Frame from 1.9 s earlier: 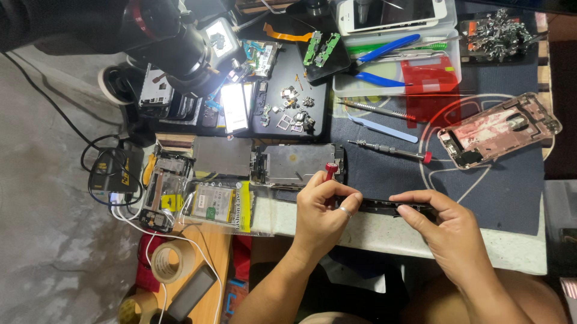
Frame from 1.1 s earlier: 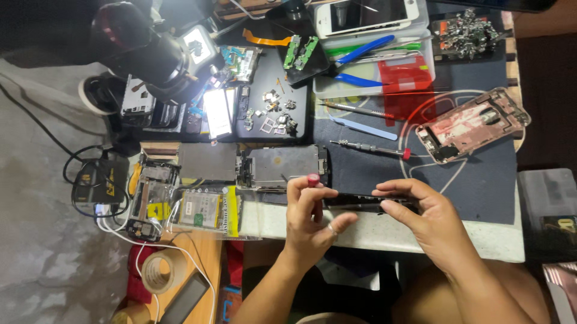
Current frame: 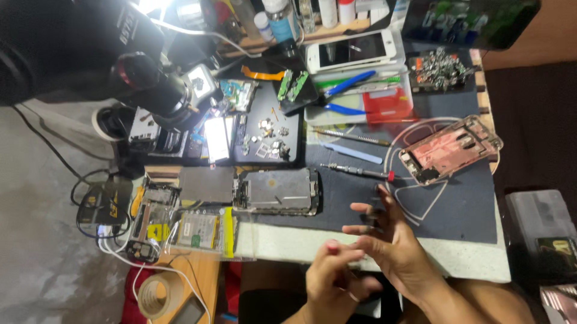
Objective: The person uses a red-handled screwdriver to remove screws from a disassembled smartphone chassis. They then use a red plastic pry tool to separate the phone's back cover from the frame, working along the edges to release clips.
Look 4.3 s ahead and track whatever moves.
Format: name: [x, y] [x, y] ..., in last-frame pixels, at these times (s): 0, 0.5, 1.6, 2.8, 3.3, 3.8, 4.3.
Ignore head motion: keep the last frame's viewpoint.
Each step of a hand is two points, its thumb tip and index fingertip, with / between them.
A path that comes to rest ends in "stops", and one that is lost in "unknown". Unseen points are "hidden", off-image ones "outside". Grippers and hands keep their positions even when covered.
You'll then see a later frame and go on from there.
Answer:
red-handled screwdriver: [336, 257] [317, 233] [277, 230] [301, 226] stops
black phone screen assembly with metal backplate: [375, 221] [375, 224] [379, 228] [378, 231] [375, 235] stops
left hand: [375, 281]/[356, 253] [345, 244]/[336, 236] [285, 241]/[283, 234] [313, 233]/[281, 215] [308, 233]/[281, 220] stops
right hand: [362, 240]/[372, 194] [353, 255]/[372, 194] [382, 250]/[383, 206] [379, 256]/[388, 210] [375, 262]/[390, 216] [375, 263]/[386, 215] [375, 262]/[385, 216]

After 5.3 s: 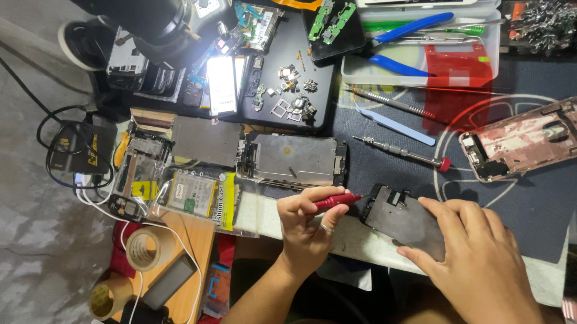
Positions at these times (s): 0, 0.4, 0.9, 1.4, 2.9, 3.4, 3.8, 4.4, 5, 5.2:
red-handled screwdriver: [337, 200] [341, 199] [341, 196] [339, 194] [324, 196] [306, 199] [314, 206] [364, 222] stops
left hand: [344, 209]/[312, 205] [347, 210]/[316, 204] [344, 206]/[316, 199] [340, 201]/[312, 196] [327, 201]/[296, 187] [304, 205]/[275, 187] [315, 213]/[278, 196] [379, 234]/[354, 221] [386, 229]/[369, 215] [380, 233]/[387, 220]
right hand: [405, 252]/[430, 200] [406, 253]/[432, 200] [406, 253]/[431, 202] [407, 252]/[427, 198] [405, 250]/[425, 200] [435, 234]/[430, 219] [432, 230]/[431, 217] stops

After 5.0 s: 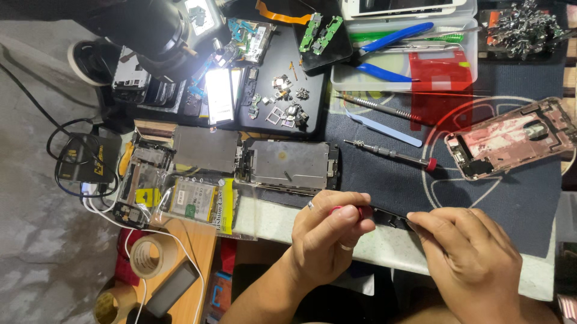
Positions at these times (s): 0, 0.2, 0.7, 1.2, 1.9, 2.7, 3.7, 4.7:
red-handled screwdriver: [355, 213] [354, 217] [374, 212] [378, 215] hidden hidden [356, 193] [334, 66]
left hand: [372, 222]/[353, 207] [368, 228]/[371, 213] [370, 226]/[391, 214] [380, 231]/[399, 214] [384, 226]/[398, 201] [390, 219]/[396, 198] [375, 203]/[339, 170] [358, 92]/[350, 47]

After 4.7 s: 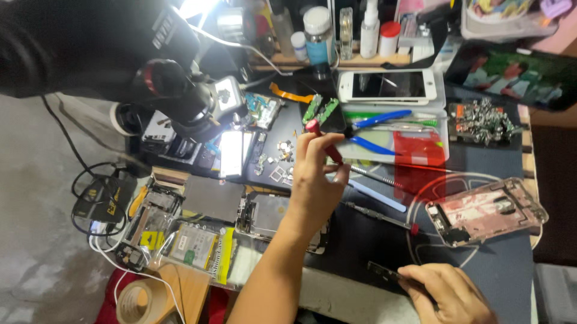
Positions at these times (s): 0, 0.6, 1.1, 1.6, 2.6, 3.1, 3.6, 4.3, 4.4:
red-handled screwdriver: [330, 148] [342, 163] [334, 165] [345, 251] [353, 268] stops
black phone screen assembly with metal backplate: [404, 280] [407, 275] [410, 269] [399, 284] [391, 290] [389, 286] stops
left hand: [348, 167]/[341, 138] [355, 199]/[358, 147] [350, 185]/[351, 151] [353, 272]/[357, 268] [350, 277]/[368, 280] [351, 276]/[370, 278] stops
right hand: [403, 286]/[408, 273] [407, 284]/[408, 267] [408, 277]/[409, 259] [407, 282]/[406, 262] [385, 281]/[385, 263] [384, 276]/[381, 256] [387, 278]/[387, 263] [382, 286]/[371, 257] [382, 286]/[372, 260]

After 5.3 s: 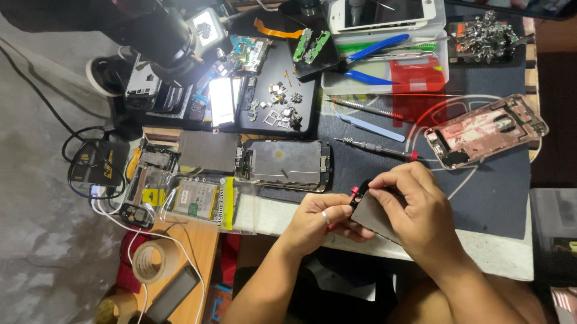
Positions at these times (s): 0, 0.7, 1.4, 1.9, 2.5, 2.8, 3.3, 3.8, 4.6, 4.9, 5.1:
red-handled screwdriver: [343, 212] [345, 207] [343, 208] [344, 208] [345, 204] [350, 205] [343, 198] [329, 193] [331, 189] [335, 190] [340, 206]
black phone screen assembly with metal backplate: [388, 219] [392, 230] [399, 234] [404, 232] [403, 233] [402, 234] [394, 219] [379, 178] [377, 174] stops
left hand: [347, 208]/[365, 209] [347, 200]/[364, 209] [344, 197]/[363, 206] [347, 207]/[368, 200] [352, 212]/[366, 202] [350, 211]/[364, 207] [345, 201]/[356, 199] [339, 196]/[340, 188] [344, 198]/[343, 192] [344, 199]/[346, 192] [339, 194]/[344, 189]
right hand: [377, 192]/[379, 184] [380, 188]/[382, 186] [392, 193]/[381, 186] [404, 201]/[387, 186] [406, 202]/[387, 183] [402, 201]/[385, 185] [406, 195]/[401, 162] [426, 188]/[430, 155] [419, 186]/[425, 161] [418, 189]/[412, 168] [432, 185]/[432, 155]

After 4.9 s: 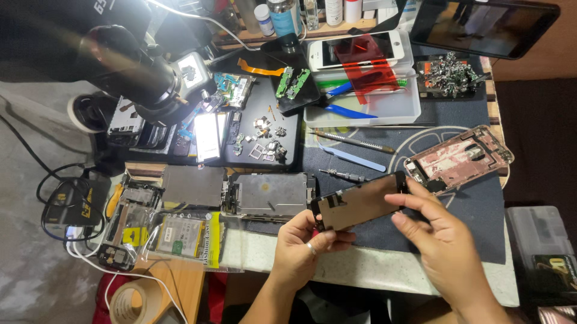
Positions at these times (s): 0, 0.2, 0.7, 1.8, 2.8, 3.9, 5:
red-handled screwdriver: [319, 222] [325, 238] hidden [354, 261] [362, 257] [296, 224] [298, 227]
black phone screen assembly with metal backplate: [360, 202] [360, 203] [363, 205] [373, 220] [375, 220] [386, 235] [393, 243]
left hand: [329, 231]/[330, 223] [324, 226]/[328, 220] [319, 224]/[328, 221] [362, 287]/[343, 290] [367, 284]/[343, 298] [304, 232]/[281, 211] [308, 234]/[286, 219]
right hand: [398, 218]/[391, 197] [410, 214]/[408, 185] [410, 215]/[402, 179] [412, 232]/[400, 198] [424, 212]/[408, 216] [417, 227]/[421, 237] [426, 236]/[428, 245]

